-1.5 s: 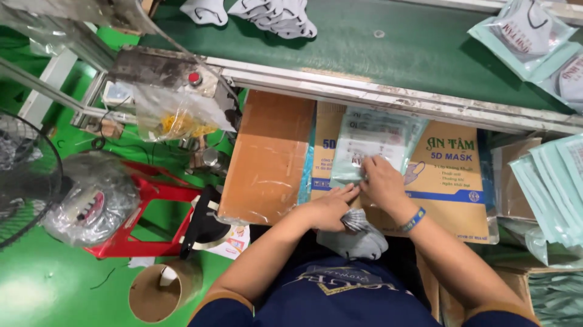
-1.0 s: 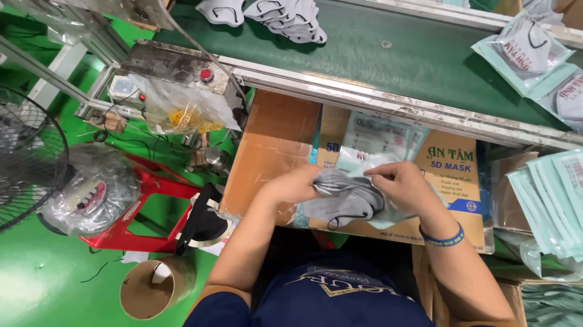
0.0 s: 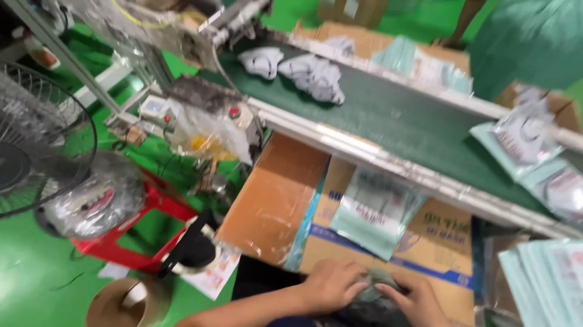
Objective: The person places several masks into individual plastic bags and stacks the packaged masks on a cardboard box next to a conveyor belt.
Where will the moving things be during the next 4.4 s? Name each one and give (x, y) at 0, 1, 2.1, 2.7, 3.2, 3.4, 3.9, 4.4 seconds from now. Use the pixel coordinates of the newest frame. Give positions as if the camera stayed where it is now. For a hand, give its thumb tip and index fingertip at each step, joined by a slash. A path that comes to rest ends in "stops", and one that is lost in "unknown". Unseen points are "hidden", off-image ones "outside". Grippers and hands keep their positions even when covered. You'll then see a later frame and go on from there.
stack of grey masks: (373, 298) (487, 126) stops
stack of grey masks: (314, 77) (327, 72) (371, 227) (383, 248) (350, 243) (376, 271) (377, 260) (371, 225)
mint-green printed plastic bag: (375, 292) (480, 131) stops
mint-green printed plastic bag: (373, 211) (373, 211) (373, 211) (373, 211) (373, 211) (388, 198) (401, 205) (414, 207)
left hand: (362, 291)/(364, 279) (327, 105)/(337, 60) (351, 255)/(358, 213) (353, 254)/(356, 229) (336, 242)/(345, 216) (360, 270)/(369, 232) (358, 259)/(364, 248) (358, 223)/(363, 211)
right hand: (380, 290)/(381, 285) (495, 254)/(498, 249) (359, 251)/(375, 213) (366, 263)/(371, 240) (388, 237)/(383, 221) (381, 237)/(381, 231) (385, 209)/(378, 207) (361, 230)/(371, 202)

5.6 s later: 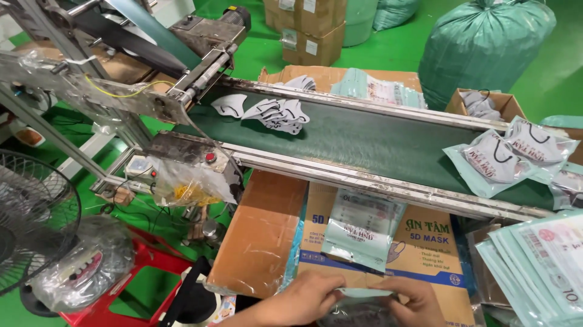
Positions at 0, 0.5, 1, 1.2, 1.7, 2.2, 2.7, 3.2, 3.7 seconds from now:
stack of grey masks: (360, 313) (481, 141) stops
stack of grey masks: (278, 114) (278, 114) (293, 102) (326, 105) (350, 231) (340, 251) (338, 251) (339, 260) (354, 275)
mint-green printed plastic bag: (362, 306) (476, 146) stops
mint-green printed plastic bag: (362, 229) (362, 229) (362, 229) (362, 229) (362, 229) (362, 229) (362, 229) (362, 229) (364, 214)
left hand: (339, 289)/(340, 282) (353, 145)/(359, 108) (292, 116)/(292, 109) (325, 123)/(317, 115) (334, 238)/(328, 192) (329, 273)/(336, 232) (329, 273)/(331, 238) (330, 285)/(333, 240) (339, 278)/(356, 247)
right hand: (383, 292)/(378, 285) (463, 273)/(463, 267) unknown

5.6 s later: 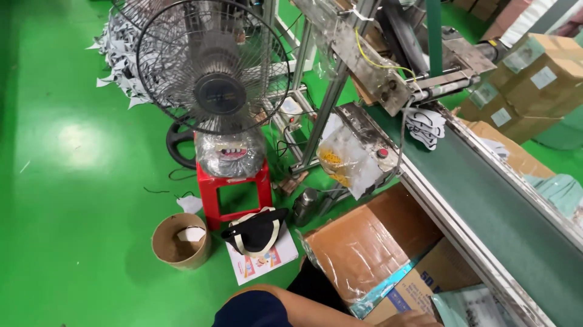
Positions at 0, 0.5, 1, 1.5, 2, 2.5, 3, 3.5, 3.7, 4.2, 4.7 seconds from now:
stack of grey masks: (424, 127) (424, 127) (424, 127) (424, 127) (467, 161) (548, 265) outside outside outside (456, 318) outside

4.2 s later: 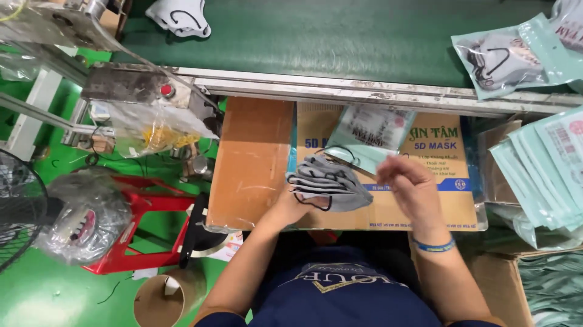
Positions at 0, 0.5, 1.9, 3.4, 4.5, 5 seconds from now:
stack of grey masks: (330, 184) (354, 193) (368, 214) (359, 236) (492, 40) (492, 40)
stack of grey masks: (179, 16) (179, 16) (179, 16) (179, 16) (179, 16) (249, 15)
mint-green printed plastic bag: (369, 136) (369, 136) (372, 135) (361, 229) (492, 48) (492, 48)
left hand: (323, 205)/(326, 191) (329, 208)/(325, 179) (362, 210)/(364, 181) (343, 233)/(341, 228) (412, 158)/(419, 134) (258, 59)/outside
right hand: (392, 181)/(389, 162) (358, 204)/(352, 189) (363, 155)/(351, 149) (366, 227)/(359, 219) (430, 179)/(427, 174) unknown

